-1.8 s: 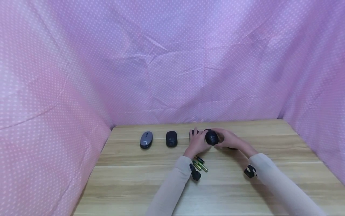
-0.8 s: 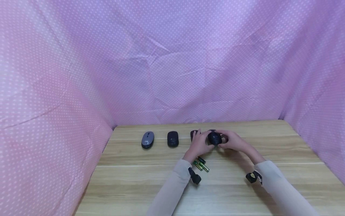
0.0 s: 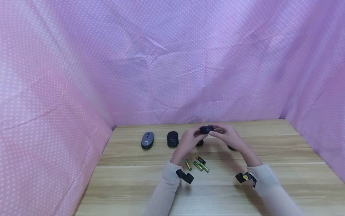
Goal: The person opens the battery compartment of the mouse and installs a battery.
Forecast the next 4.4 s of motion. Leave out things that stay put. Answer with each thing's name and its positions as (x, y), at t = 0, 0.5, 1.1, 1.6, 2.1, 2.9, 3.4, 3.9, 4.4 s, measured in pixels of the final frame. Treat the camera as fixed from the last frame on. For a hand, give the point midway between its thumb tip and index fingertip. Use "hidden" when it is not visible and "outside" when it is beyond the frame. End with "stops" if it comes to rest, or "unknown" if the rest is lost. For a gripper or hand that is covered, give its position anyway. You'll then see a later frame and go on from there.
black wireless mouse: (206, 130) (203, 131) (199, 134) (198, 133) (198, 134) (199, 134) (198, 137) (197, 140) (195, 140)
left hand: (206, 131) (202, 127) (197, 128) (195, 126) (195, 126) (197, 126) (196, 130) (197, 133) (194, 133)
right hand: (209, 130) (205, 125) (201, 124) (199, 126) (199, 126) (201, 126) (199, 128) (200, 130) (203, 129)

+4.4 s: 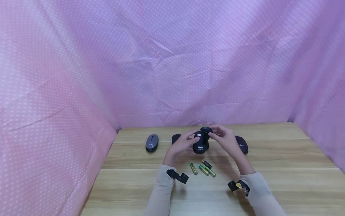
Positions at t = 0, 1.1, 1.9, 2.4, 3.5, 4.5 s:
black wireless mouse: (201, 142) (192, 136) stops
black battery cover: (206, 131) (220, 156) (224, 163) stops
black and gold battery: (206, 164) (206, 164) (206, 164) (206, 164) (207, 164) (207, 151)
left hand: (199, 135) (189, 129) stops
right hand: (209, 132) (220, 156) (223, 164) (223, 165) (204, 163) (204, 151)

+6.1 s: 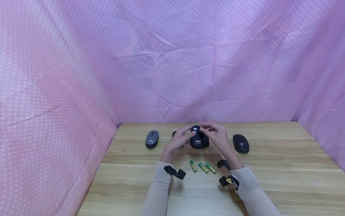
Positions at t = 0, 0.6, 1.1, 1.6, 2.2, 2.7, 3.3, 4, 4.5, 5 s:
left hand: (195, 130) (195, 127) (195, 127) (197, 127) (197, 127) (198, 129) (198, 132) (191, 129) (189, 127) (188, 127)
right hand: (200, 127) (200, 127) (202, 124) (202, 126) (202, 127) (203, 127) (202, 129) (211, 153) (222, 165) (224, 166)

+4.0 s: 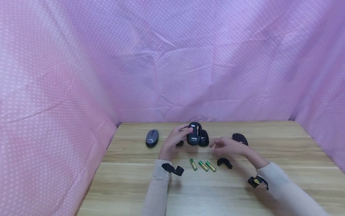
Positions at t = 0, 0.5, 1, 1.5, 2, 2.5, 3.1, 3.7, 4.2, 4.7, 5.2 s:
black wireless mouse: (194, 134) (192, 132) (193, 131) (194, 131) (197, 133) (200, 134) (199, 134) (199, 133) (200, 129) stops
black battery cover: (224, 161) (224, 162) (223, 162) (219, 159) (207, 130) (205, 123) (204, 121) (201, 123) stops
right hand: (211, 151) (222, 163) (223, 164) (219, 163) (206, 133) (204, 125) (203, 124) (200, 125) (201, 125) stops

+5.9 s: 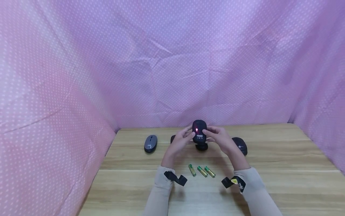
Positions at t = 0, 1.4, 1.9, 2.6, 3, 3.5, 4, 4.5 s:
black wireless mouse: (199, 131) (200, 128) (200, 128) (206, 131) (212, 135) (217, 141) (220, 144) (220, 145)
left hand: (194, 129) (195, 130) (197, 130) (206, 135) (212, 138) (217, 144) (219, 146) (219, 147)
right hand: (202, 130) (203, 130) (203, 129) (209, 134) (216, 138) (220, 144) (223, 147) (222, 148)

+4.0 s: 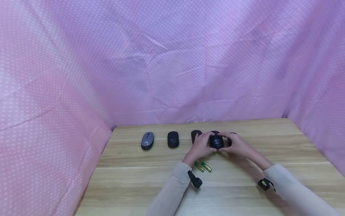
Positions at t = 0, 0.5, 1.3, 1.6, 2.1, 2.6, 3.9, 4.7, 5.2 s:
left hand: (215, 142) (216, 143) (216, 144) (216, 144) (216, 144) (209, 138) (197, 140) (196, 139) (196, 133)
right hand: (219, 143) (219, 144) (218, 144) (218, 144) (218, 144) (209, 139) (199, 140) (199, 139) (199, 134)

